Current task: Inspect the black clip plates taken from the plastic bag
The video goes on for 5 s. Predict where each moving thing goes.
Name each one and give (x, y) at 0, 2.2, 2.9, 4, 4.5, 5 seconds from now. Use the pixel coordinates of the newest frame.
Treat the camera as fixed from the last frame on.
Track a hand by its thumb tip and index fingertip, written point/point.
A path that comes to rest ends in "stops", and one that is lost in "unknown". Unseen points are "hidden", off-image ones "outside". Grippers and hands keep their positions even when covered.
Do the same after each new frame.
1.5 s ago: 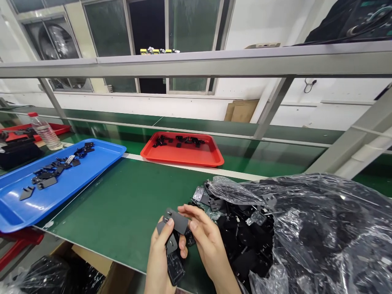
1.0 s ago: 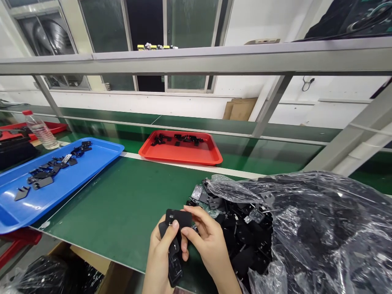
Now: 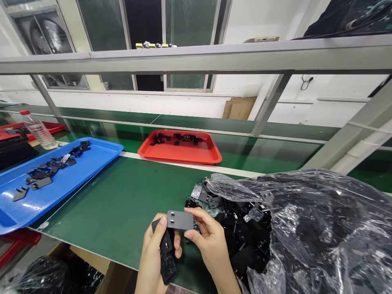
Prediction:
black clip plate: (180, 220) (151, 152) stops
black clip plate: hidden hidden (179, 226) (210, 255) (205, 247) (205, 246)
right hand: (183, 227)/(183, 211) (94, 139)/(98, 143) (191, 245)/(182, 239) (225, 263)/(222, 236) (219, 257)/(214, 230) (217, 255)/(214, 229)

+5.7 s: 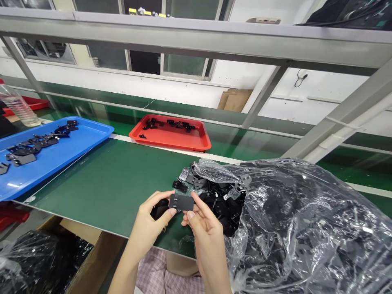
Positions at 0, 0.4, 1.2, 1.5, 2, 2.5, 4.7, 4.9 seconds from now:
black clip plate: hidden hidden (162, 192) (174, 217) (172, 209) (180, 215) (147, 132) (147, 132)
black clip plate: hidden hidden hidden hidden hidden hidden (152, 201) (157, 211)
black clip plate: hidden hidden (169, 179) (172, 198) hidden hidden (161, 194) (164, 199)
black clip plate: hidden hidden (154, 183) (155, 211) (152, 225) (149, 223) (144, 207) (146, 219)
left hand: (176, 207)/(173, 193) (176, 210)/(173, 197) (162, 169)/(169, 163) (157, 190)/(165, 177) (153, 198)/(161, 196) (170, 221)/(160, 204) (133, 186)/(150, 172) (134, 193)/(149, 176)

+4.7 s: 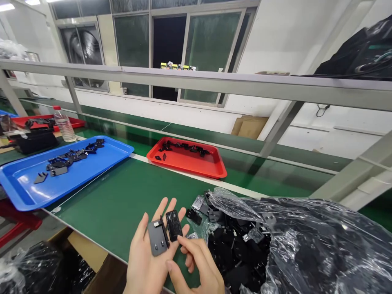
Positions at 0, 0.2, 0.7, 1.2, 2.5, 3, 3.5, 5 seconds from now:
black clip plate: (165, 232) (170, 245) (186, 254) (191, 251) (190, 246) (113, 179) hidden hidden
black clip plate: (174, 225) (178, 232) (176, 258) hidden hidden hidden (159, 200) (185, 240)
black clip plate: (157, 238) (159, 253) (161, 264) (162, 256) (161, 253) (153, 226) (148, 208) (169, 247)
left hand: (148, 212)/(165, 199) (150, 221)/(164, 204) (163, 232)/(170, 225) (186, 254)/(176, 231) (184, 249)/(176, 230) (115, 168)/(114, 166) (152, 193)/(156, 186) (153, 216)/(178, 198)
right hand: (175, 255)/(178, 239) (177, 259)/(177, 253) (203, 268)/(199, 261) (205, 250)/(198, 239) (208, 248)/(197, 235) (206, 237)/(201, 226) unknown

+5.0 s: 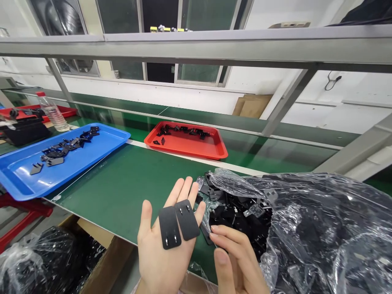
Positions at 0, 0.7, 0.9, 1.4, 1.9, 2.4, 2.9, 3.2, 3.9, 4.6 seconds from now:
black clip plate: (187, 220) (189, 215) (187, 211) (182, 208) (182, 212) (181, 214) (179, 217) (178, 213) (184, 212) (182, 217)
black clip plate: (170, 227) (174, 218) (174, 214) (168, 210) (168, 212) (165, 214) (163, 215) (163, 218) (166, 248) (162, 237)
left hand: (152, 198)/(178, 179) (159, 192)/(187, 178) (161, 190)/(187, 178) (156, 189)/(180, 178) (159, 187)/(186, 181) (155, 188)/(184, 181) (155, 189)/(184, 180) (148, 195)/(172, 181) (156, 219)/(165, 197) (172, 220)/(162, 197)
right hand: (217, 247)/(209, 238) (225, 240)/(213, 238) (223, 238)/(213, 236) (217, 232)/(210, 231) (217, 235)/(209, 230) (215, 232)/(208, 228) (215, 233)/(208, 228) (188, 238)/(195, 219) (193, 222)/(192, 205) (196, 224)/(194, 205)

